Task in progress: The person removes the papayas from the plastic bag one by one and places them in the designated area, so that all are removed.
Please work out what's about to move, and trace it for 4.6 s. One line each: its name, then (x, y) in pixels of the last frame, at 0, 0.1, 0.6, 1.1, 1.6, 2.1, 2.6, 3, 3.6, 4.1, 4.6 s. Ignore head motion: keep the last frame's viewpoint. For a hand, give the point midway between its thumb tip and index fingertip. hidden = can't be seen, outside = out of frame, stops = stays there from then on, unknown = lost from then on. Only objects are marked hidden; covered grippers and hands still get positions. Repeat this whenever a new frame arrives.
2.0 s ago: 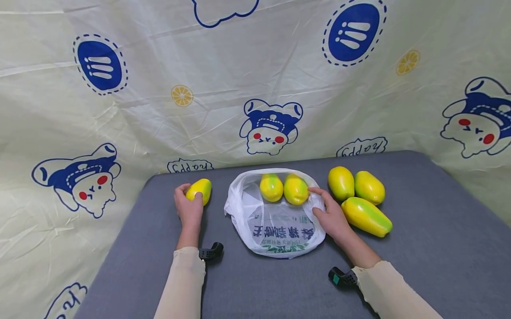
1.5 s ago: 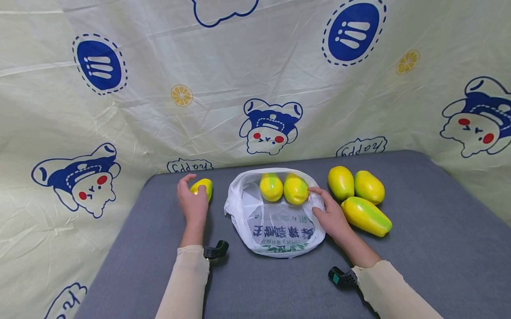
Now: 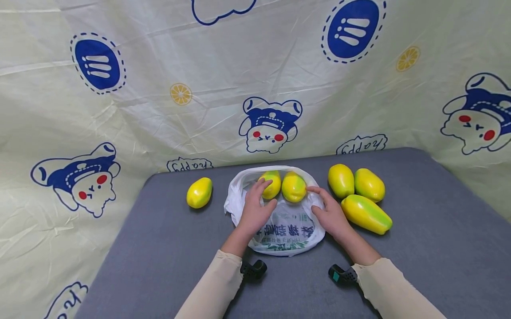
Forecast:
yellow-green papaya: (270, 184) (270, 184) (267, 184) (268, 183) (270, 182) (270, 183) (269, 185) (266, 191) (258, 197) (229, 187) (216, 190)
left hand: (282, 189) (281, 189) (276, 189) (276, 187) (279, 184) (278, 184) (275, 187) (273, 191) (262, 194) (234, 188) (224, 191)

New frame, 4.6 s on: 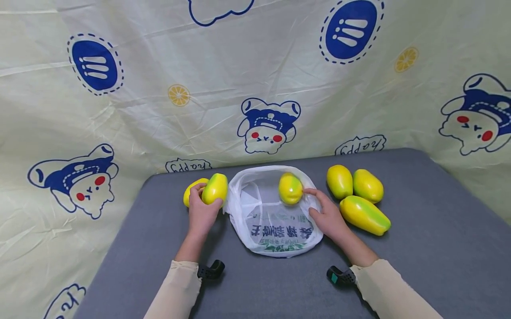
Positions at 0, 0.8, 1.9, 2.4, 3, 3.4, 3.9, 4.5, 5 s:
left hand: (222, 192) (221, 197) (220, 195) (228, 189) (253, 180) (270, 181) (285, 185) (295, 185) (298, 185)

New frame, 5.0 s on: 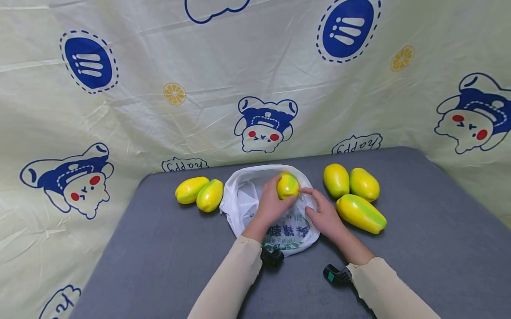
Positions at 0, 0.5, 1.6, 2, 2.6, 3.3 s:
yellow-green papaya: (287, 187) (286, 186) (277, 190) (265, 198) (240, 215) (208, 227)
left hand: (295, 184) (296, 183) (285, 188) (272, 196) (244, 213) (214, 223)

